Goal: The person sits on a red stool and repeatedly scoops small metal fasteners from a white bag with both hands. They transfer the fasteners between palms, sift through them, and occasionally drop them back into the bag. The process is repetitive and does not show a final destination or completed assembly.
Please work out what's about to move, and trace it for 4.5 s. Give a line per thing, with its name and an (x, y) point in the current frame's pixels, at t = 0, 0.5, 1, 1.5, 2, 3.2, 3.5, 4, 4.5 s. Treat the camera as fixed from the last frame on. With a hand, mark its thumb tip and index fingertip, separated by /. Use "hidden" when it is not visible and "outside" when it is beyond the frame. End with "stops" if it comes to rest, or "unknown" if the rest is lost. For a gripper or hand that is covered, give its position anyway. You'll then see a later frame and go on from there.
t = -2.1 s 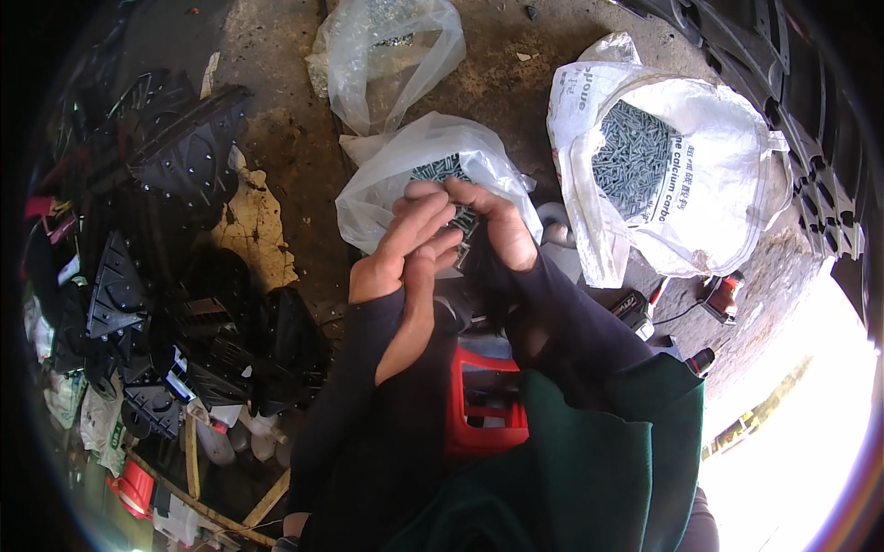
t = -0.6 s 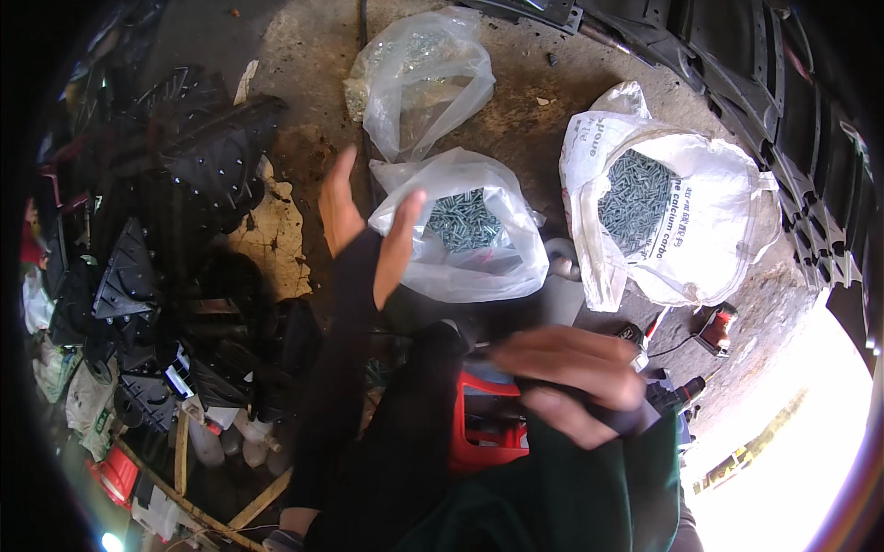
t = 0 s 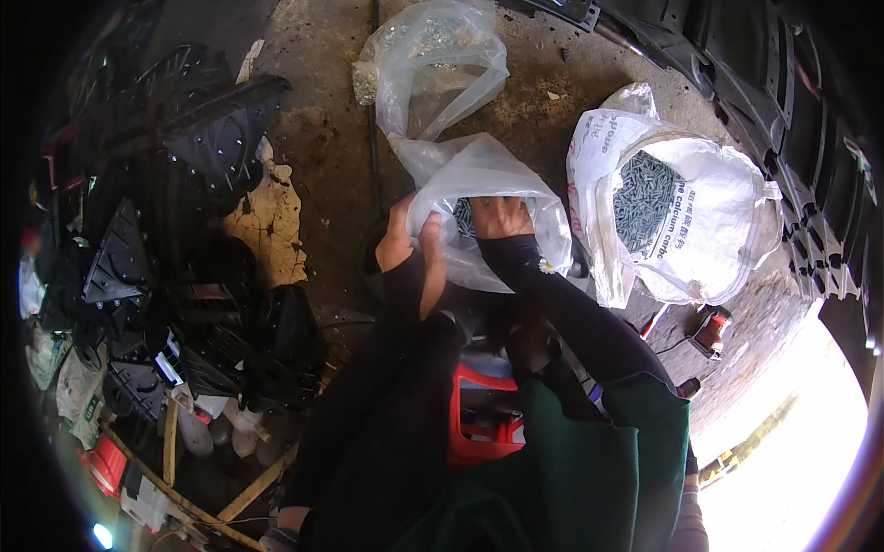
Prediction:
translucent plastic bag of screws: (483, 207) (499, 196) (484, 183) stops
handful of silver screws: hidden (504, 205) (523, 246) (516, 244) (489, 239) (480, 240) (481, 238) (500, 236) (488, 269)
left hand: (430, 222)/(421, 198) (462, 218)/(453, 179) (471, 187)/(518, 197) (472, 187)/(517, 189) (475, 195)/(521, 195) (477, 203)/(498, 191) (475, 212)/(495, 207) (489, 236)/(500, 230) (452, 235)/(493, 233)
right hand: (485, 207)/(480, 192) (502, 184)/(485, 175) (591, 195)/(510, 201) (601, 198)/(503, 208) (617, 205)/(511, 210) (507, 237)/(514, 227) (512, 238)/(517, 229) (519, 235)/(509, 204) (518, 209)/(471, 227)

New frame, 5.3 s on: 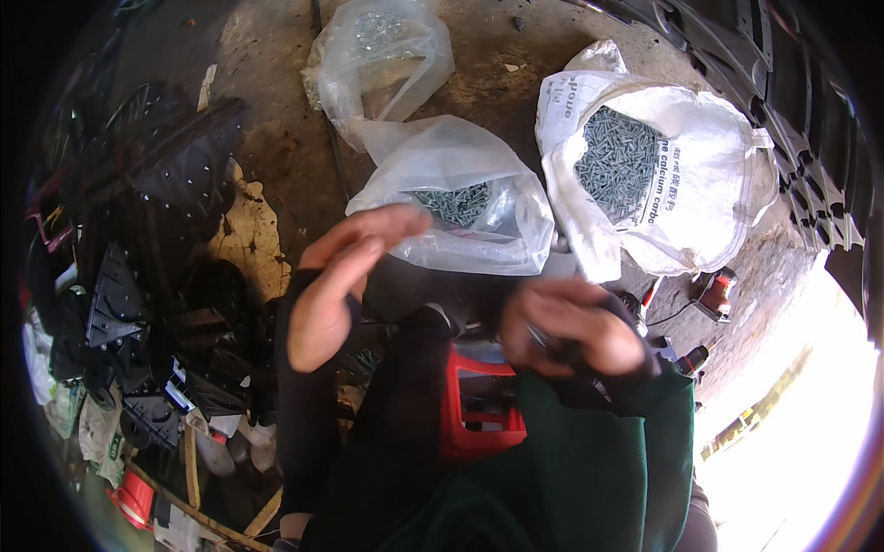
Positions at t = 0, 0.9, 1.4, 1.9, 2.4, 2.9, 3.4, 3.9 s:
translucent plastic bag of screws: (456, 197) (460, 191) (438, 175) stops
handful of silver screws: hidden hidden (491, 206) (504, 220) (475, 247) (468, 236) (468, 245) (483, 234)
left hand: (379, 239)/(414, 210) (405, 199)/(397, 206) (404, 203)/(382, 192) (441, 198)/(468, 190) (438, 188)/(475, 182) (432, 194)/(473, 190) (433, 194)/(469, 194) (424, 194)/(461, 190)
right hand: (549, 299)/(532, 346) (434, 197)/(426, 181) (479, 189)/(466, 191) (525, 208)/(497, 193) (515, 207)/(462, 210) (498, 226)/(465, 206) (494, 240)/(468, 223) (534, 216)/(499, 211)

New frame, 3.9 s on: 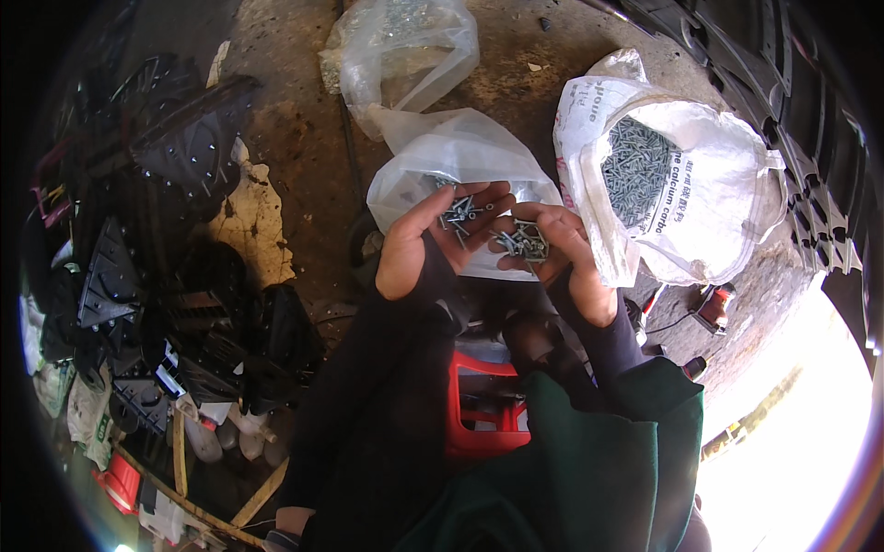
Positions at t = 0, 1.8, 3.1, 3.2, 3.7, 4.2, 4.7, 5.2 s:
handful of silver screws: (500, 232) (463, 235) (461, 232) (461, 233) (453, 232) (454, 236) (447, 244) (462, 239)
left hand: (443, 187)/(480, 186) (454, 194)/(505, 189) (460, 197)/(503, 193) (463, 197)/(507, 194) (448, 193)/(498, 192) (456, 207)/(497, 199) (436, 189)/(491, 199) (438, 187)/(490, 194)
right hand: (553, 218)/(516, 210) (519, 252)/(516, 229) (483, 260)/(491, 250) (476, 268)/(480, 254) (521, 241)/(517, 224) (522, 235)/(518, 237) (485, 243)/(468, 221) (509, 235)/(503, 236)

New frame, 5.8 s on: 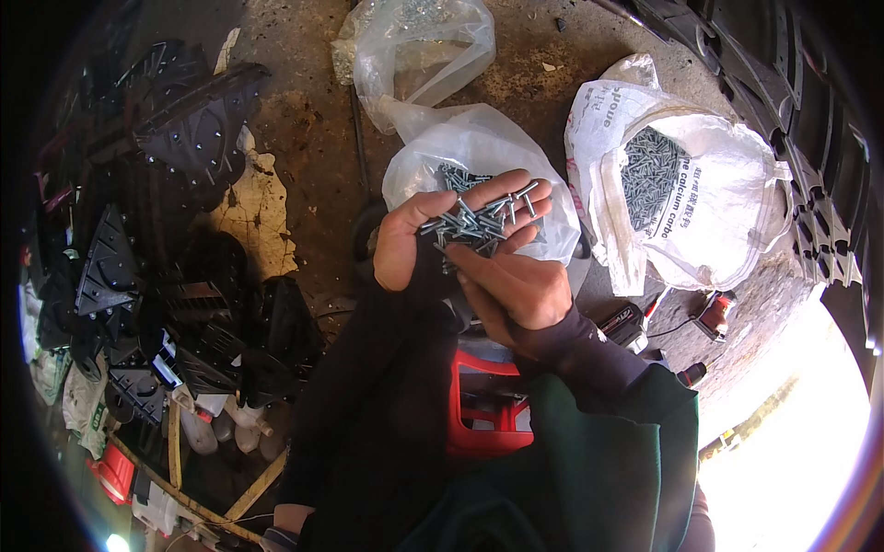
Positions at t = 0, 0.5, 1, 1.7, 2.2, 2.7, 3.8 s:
left hand: (445, 193)/(525, 181) (443, 188)/(521, 176) (443, 191)/(521, 173) (444, 196)/(515, 173) (435, 198)/(502, 174) (437, 195)/(495, 183) (423, 196)/(506, 184)
right hand: (478, 280)/(460, 252) (497, 253)/(490, 227) (488, 248)/(485, 223) (471, 245)/(476, 229) (477, 242)/(483, 229) (573, 191)/(536, 184) (588, 241)/(525, 189)

